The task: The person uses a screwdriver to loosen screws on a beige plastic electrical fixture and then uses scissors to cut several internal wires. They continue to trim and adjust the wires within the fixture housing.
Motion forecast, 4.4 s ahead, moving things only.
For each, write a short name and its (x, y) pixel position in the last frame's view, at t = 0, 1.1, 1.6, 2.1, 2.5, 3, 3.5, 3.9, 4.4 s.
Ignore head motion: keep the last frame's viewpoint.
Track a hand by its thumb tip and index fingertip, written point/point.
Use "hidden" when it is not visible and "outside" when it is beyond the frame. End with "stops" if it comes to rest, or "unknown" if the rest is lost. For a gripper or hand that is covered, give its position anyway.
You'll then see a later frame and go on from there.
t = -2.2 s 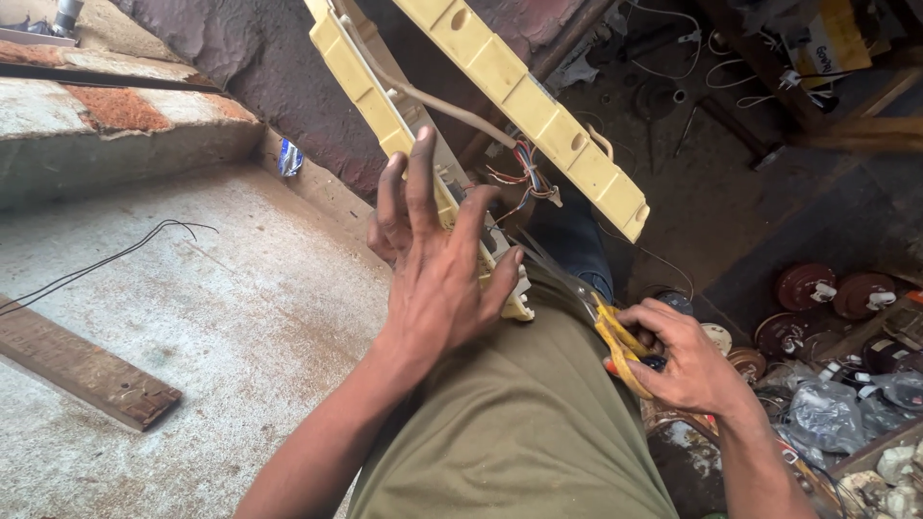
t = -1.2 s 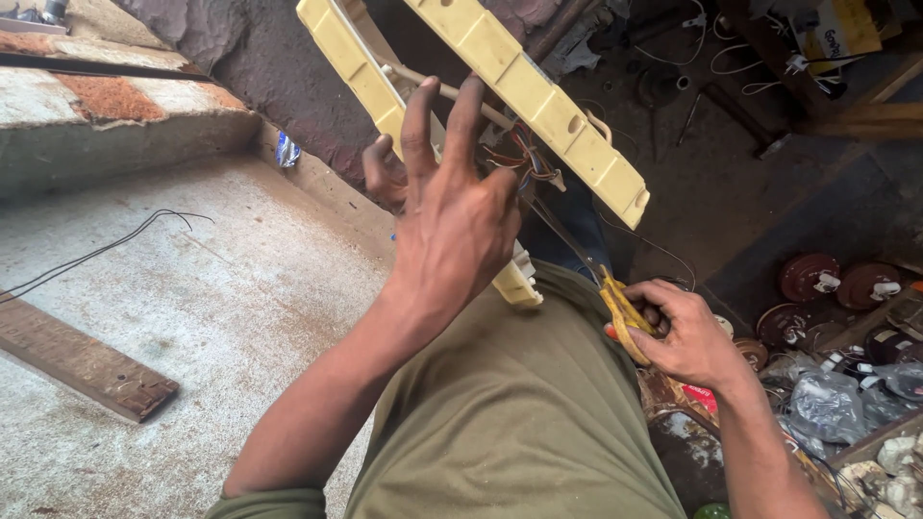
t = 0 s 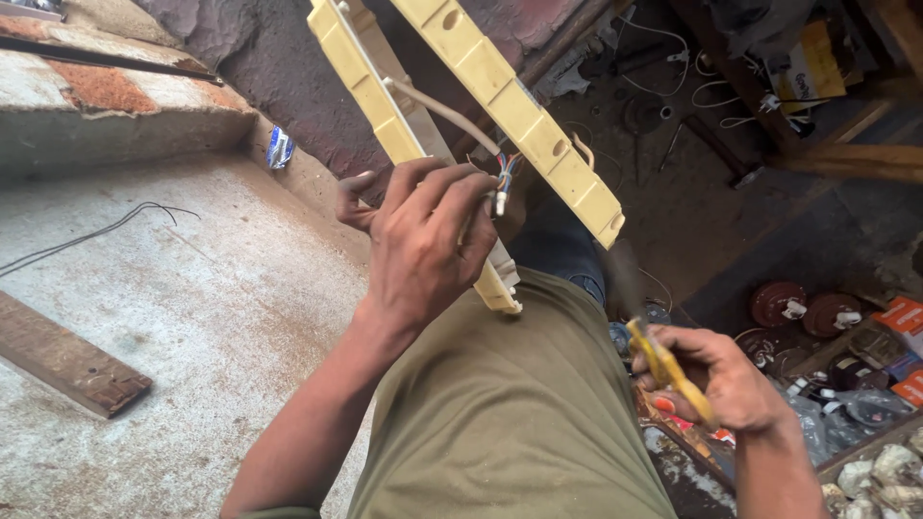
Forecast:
yellow-handled scissors: (640, 332) (627, 145) (557, 176) (657, 167) (673, 165) (657, 164) (641, 185) (579, 93) (451, 183)
beige plastic fixture housing: (454, 101) (449, 98) (451, 95) (437, 99) (438, 93) (430, 94) (426, 86) (435, 102) (426, 121)
bundle of multicolored wires: (503, 176) (510, 199) (513, 203) (533, 210) (542, 206) (535, 205) (519, 186) (493, 179) (491, 195)
left hand: (487, 206)/(488, 180) (498, 266)/(513, 245) (507, 266)/(515, 247) (479, 234)/(487, 192) (516, 227)/(501, 207) (507, 222)/(503, 180) (556, 230)/(515, 195) (514, 231)/(509, 224) (532, 233)/(525, 239)
right hand: (659, 399)/(645, 346) (552, 212)/(574, 206) (531, 229)/(556, 217) (561, 232)/(590, 228) (577, 231)/(609, 217) (564, 235)/(593, 221) (587, 262)/(610, 239) (553, 181)/(575, 146) (519, 167)/(490, 146)

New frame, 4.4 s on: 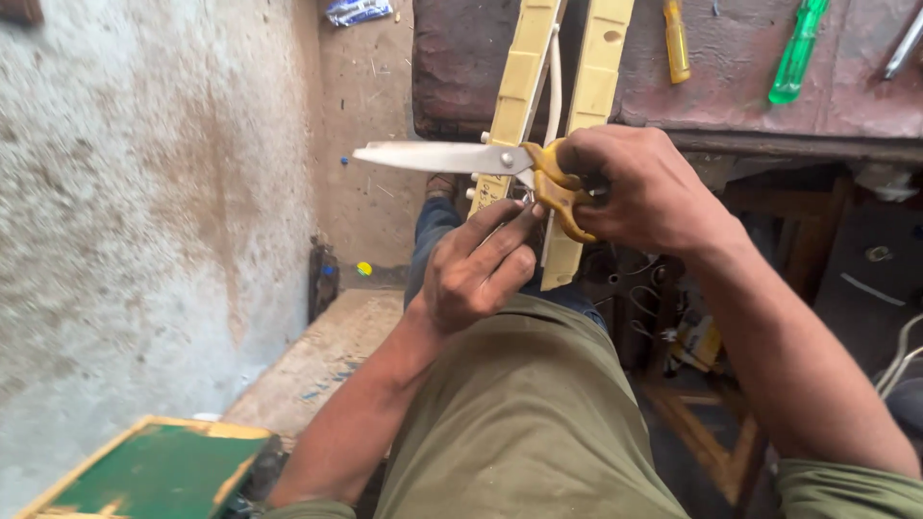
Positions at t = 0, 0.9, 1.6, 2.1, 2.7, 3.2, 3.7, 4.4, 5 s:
yellow-handled scissors: (512, 160) (545, 195) (594, 264) (568, 233) (583, 208) (569, 192) (715, 144) (732, 18) (732, 18)
beige plastic fixture housing: (555, 101) (553, 78) (541, 49) (534, 34) (523, 17) (511, 23) (516, 25) (532, 34) (534, 40)
bundle of multicolored wires: (525, 199) hidden (526, 167) (518, 164) (498, 136) (496, 138) (489, 156) (499, 181) (511, 161)
left hand: (525, 252)/(519, 250) (528, 211)/(520, 175) (515, 195)/(517, 172) (499, 202)/(507, 172) (488, 194)/(496, 157) (487, 198)/(492, 161) (478, 201)/(488, 168) (470, 229)/(491, 181) (479, 231)/(492, 176)
right hand: (562, 203)/(566, 168) (566, 194)/(571, 177) (541, 322)/(605, 300) (576, 279)/(614, 278) (626, 261)/(645, 247) (608, 243)/(632, 213) (629, 198)/(678, 205) (599, 100)/(609, 66) (545, 161)/(558, 128)

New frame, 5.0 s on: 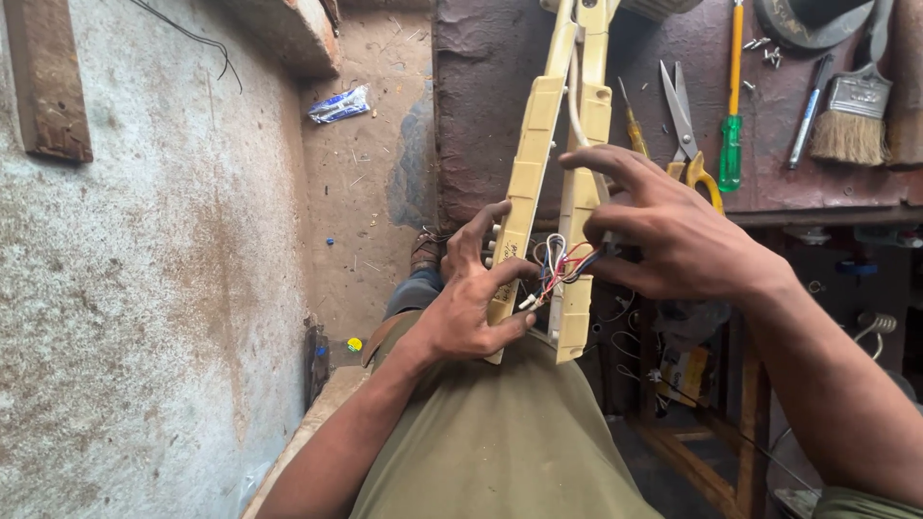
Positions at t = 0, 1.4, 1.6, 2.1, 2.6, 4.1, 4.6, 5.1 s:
bundle of multicolored wires: (557, 267) (541, 255) (539, 259) (557, 261) (545, 265) (621, 253) (585, 278) (582, 277)
left hand: (530, 322)/(536, 276) (528, 274)/(529, 262) (533, 289)/(527, 272) (531, 274)/(532, 265) (541, 288)/(526, 290) (560, 284)/(558, 285) (536, 300)/(541, 319) (536, 295)/(523, 259)
right hand: (590, 269)/(599, 245) (615, 288)/(604, 277) (575, 300)/(590, 283) (573, 283)/(583, 263) (559, 284)/(560, 259) (707, 262)/(722, 226) (549, 314)/(588, 295) (582, 309)/(590, 291)

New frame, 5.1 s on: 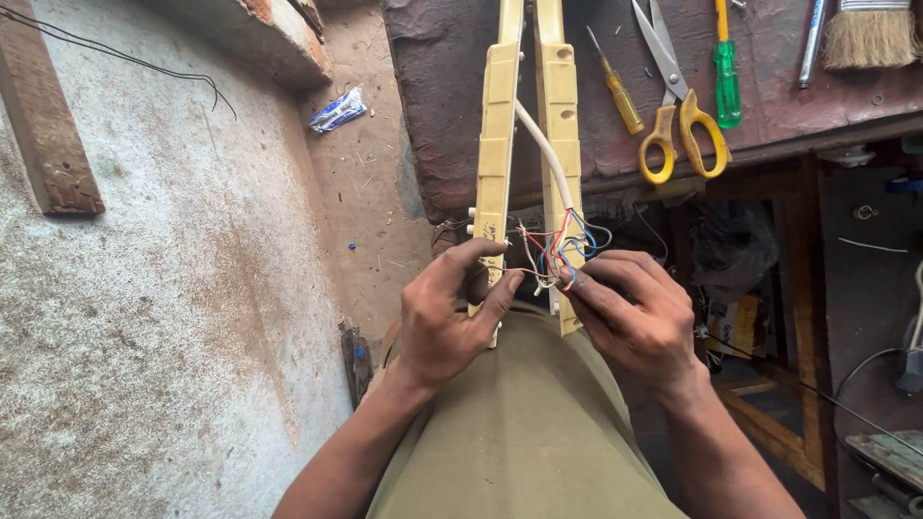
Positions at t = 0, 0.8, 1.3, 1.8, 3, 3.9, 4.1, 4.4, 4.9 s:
bundle of multicolored wires: (560, 252) (561, 248) (555, 250) (567, 253) (575, 240) (579, 243) (572, 242) stops
left hand: (515, 279)/(493, 245) (524, 297)/(548, 272) (478, 229)/(480, 228) (508, 254)/(494, 243) (537, 283)/(540, 251) (541, 287)/(553, 225) (552, 254)/(552, 205) (529, 227)/(531, 190) (534, 249)/(553, 222)
right hand: (568, 285)/(569, 267) (574, 283)/(572, 271) (582, 285)/(576, 274) (574, 287)/(586, 282) (554, 267)/(566, 246) (561, 270)/(581, 251) (561, 271)/(579, 253) (559, 266)/(576, 251) (554, 268)/(555, 233)

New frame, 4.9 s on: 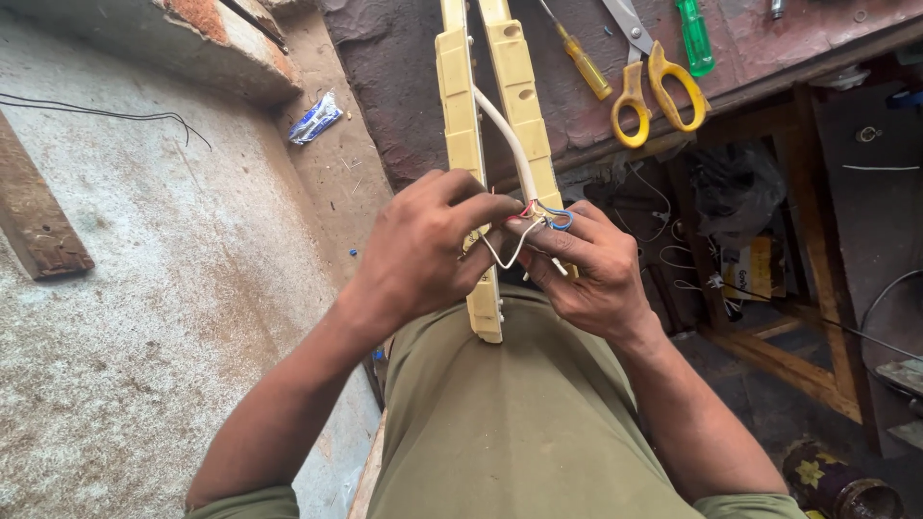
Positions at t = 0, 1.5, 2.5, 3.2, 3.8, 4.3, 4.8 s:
bundle of multicolored wires: (529, 222) (516, 197) (520, 193) (519, 203) (505, 194) (504, 160) (516, 152)
left hand: (497, 240)/(510, 209) (472, 159)/(484, 163) (467, 162)/(481, 163) (466, 178)/(480, 179) (445, 166)/(463, 165) (461, 117)/(472, 121) (498, 134)/(508, 132)
right hand: (522, 254)/(512, 220) (527, 254)/(528, 223) (586, 239)/(584, 222) (582, 246)/(581, 224) (538, 250)/(541, 216) (523, 239)/(534, 218) (516, 189)/(514, 169)

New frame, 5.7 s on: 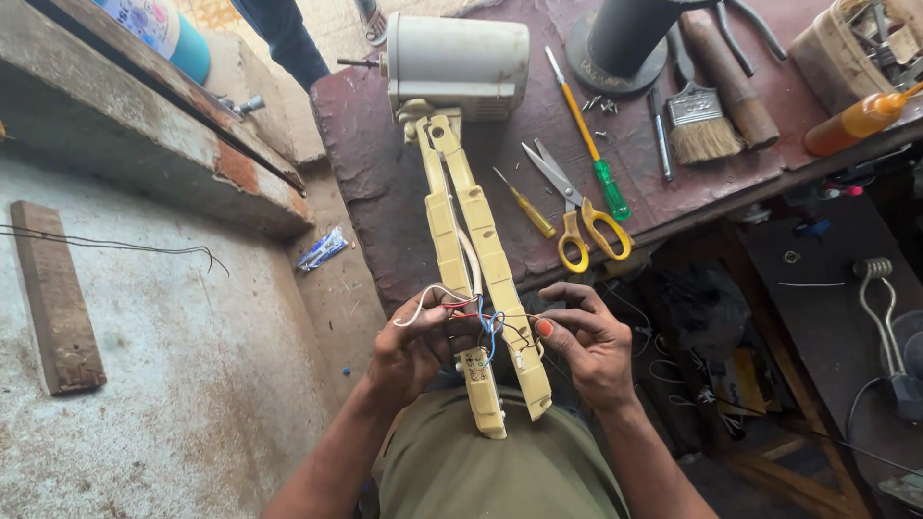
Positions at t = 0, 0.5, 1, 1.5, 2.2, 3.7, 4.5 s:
yellow-handled scissors: (577, 203) (577, 203) (577, 203) (577, 203) (577, 203) (611, 409) (571, 409)
bundle of multicolored wires: (483, 320) (473, 340) (501, 340) (518, 356) (521, 354) (519, 341) (519, 343)
left hand: (443, 308)/(462, 307) (450, 312)/(459, 329) (430, 388)/(461, 294) (492, 362)/(491, 349) (502, 368)/(502, 351) (498, 351)/(495, 337) (506, 352)/(496, 338)
right hand: (542, 329)/(537, 317) (549, 333)/(538, 325) (525, 343)/(517, 327) (560, 336)/(553, 327) (558, 329)/(551, 318) (649, 478)/(620, 447) (601, 476)/(590, 462)

